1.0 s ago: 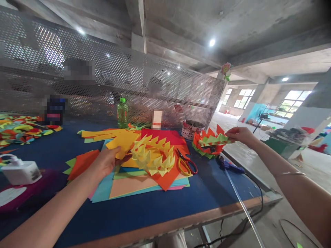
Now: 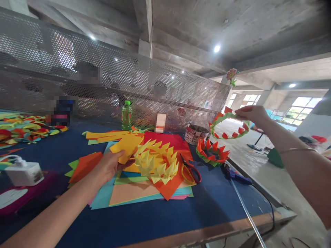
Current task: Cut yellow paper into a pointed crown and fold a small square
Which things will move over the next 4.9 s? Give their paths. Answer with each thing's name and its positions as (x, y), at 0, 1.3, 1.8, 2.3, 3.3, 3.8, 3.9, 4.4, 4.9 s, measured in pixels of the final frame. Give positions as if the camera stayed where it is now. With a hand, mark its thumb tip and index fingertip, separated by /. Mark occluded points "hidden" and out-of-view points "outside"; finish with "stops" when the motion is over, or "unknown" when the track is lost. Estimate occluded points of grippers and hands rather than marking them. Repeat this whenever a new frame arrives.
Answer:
orange and green paper crown: (230, 125) (199, 126) stops
right hand: (235, 112)/(237, 112) (202, 127)/(204, 125) (210, 134)/(217, 123) (205, 153)/(208, 157) (204, 150)/(206, 151) (173, 163)/(170, 152) (164, 176)/(163, 158) (164, 166)/(163, 166) (164, 162)/(163, 161)

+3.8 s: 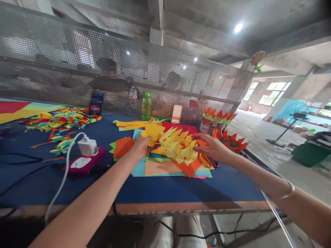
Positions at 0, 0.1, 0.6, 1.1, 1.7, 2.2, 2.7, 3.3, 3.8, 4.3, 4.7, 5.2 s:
yellow paper crown: (178, 145) (178, 145) (175, 142) (175, 142) (178, 139) (178, 139) (178, 138) stops
right hand: (195, 146)/(191, 138) (188, 156)/(185, 142) (186, 149)/(184, 150) (186, 146)/(184, 146) (188, 140)/(187, 141) (191, 140)/(189, 141) (190, 139)/(189, 139) (190, 139)/(188, 133) stops

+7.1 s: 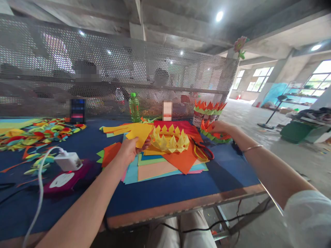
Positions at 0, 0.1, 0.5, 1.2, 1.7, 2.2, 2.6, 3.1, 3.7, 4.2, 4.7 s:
orange and green paper crown: (216, 134) (215, 133) (214, 133) (211, 132) (209, 133) (215, 135) (216, 133) stops
yellow paper crown: (170, 139) (170, 139) (170, 139) (170, 139) (170, 139) (170, 139) (170, 139) (167, 139) (181, 125) (181, 124) (184, 122)
right hand: (210, 133)/(213, 133) (207, 131)/(210, 132) (211, 131)/(207, 128) (214, 134)/(218, 134) (209, 133)/(212, 133) (211, 133)/(214, 130) (189, 147)/(182, 136) (181, 148)/(179, 144) (188, 130)/(188, 128) (190, 129)/(190, 128) (183, 127)/(183, 121)

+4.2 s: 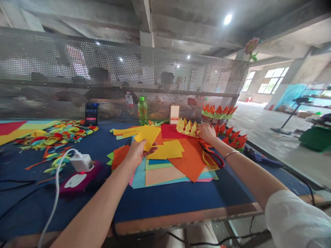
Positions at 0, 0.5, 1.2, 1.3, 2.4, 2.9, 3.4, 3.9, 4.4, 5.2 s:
scissors with yellow and red handles: (211, 158) (211, 158) (207, 155) (207, 154) hidden (178, 149) stops
yellow paper sheet: (147, 136) (150, 135) (157, 136) (156, 135) (154, 130) (159, 133) stops
left hand: (148, 141)/(151, 138) (151, 140)/(152, 137) (156, 140)/(157, 137) (155, 140)/(156, 136) (154, 134)/(156, 130) (160, 136)/(163, 133) stops
right hand: (198, 134)/(198, 132) (191, 131)/(191, 125) (211, 158)/(209, 155) (210, 157)/(209, 153) unknown

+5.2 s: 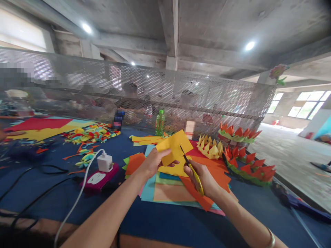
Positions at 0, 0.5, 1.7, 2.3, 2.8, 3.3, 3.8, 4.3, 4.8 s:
scissors with yellow and red handles: (191, 169) (193, 170) (194, 169) (193, 168) (196, 169) (197, 168) (215, 165) hidden hidden
yellow paper sheet: (173, 147) (177, 152) (177, 156) (177, 156) (177, 161) (177, 160) (166, 152) (165, 151) (163, 150)
left hand: (173, 150)/(177, 150) (177, 155)/(181, 154) (180, 157)/(183, 155) (179, 158)/(182, 155) (183, 161)/(186, 158) (181, 161)/(184, 160) (168, 153)/(172, 151) (166, 152)/(170, 151) (166, 150)/(169, 148)
right hand: (184, 166)/(189, 174) (186, 166)/(187, 172) (187, 165)/(192, 175) (186, 165)/(189, 173) (188, 163)/(194, 174) (189, 161)/(194, 172) (211, 163)/(211, 163) (194, 158)/(195, 156) (185, 169)/(193, 172)

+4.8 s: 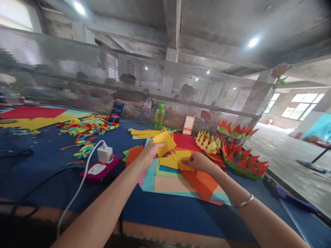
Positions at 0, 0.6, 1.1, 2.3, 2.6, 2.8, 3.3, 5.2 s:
yellow paper sheet: (164, 143) (148, 133) (136, 130) (166, 160) (168, 160) (169, 164) (168, 163) (165, 145)
yellow paper offcut: (184, 159) (193, 129) hidden hidden hidden hidden hidden hidden
bunch of yellow paper squares: (169, 161) (169, 161) (169, 161) (181, 160) (180, 161) (175, 165) (174, 164) (172, 157)
left hand: (166, 144)/(169, 142) (152, 134)/(155, 132) (141, 130)/(142, 128) (165, 152)/(162, 147) (169, 154)/(165, 149) (170, 157)/(167, 151) (166, 159)/(167, 150) (164, 143)/(162, 139)
right hand: (184, 162)/(192, 166) (191, 133)/(191, 135) unknown

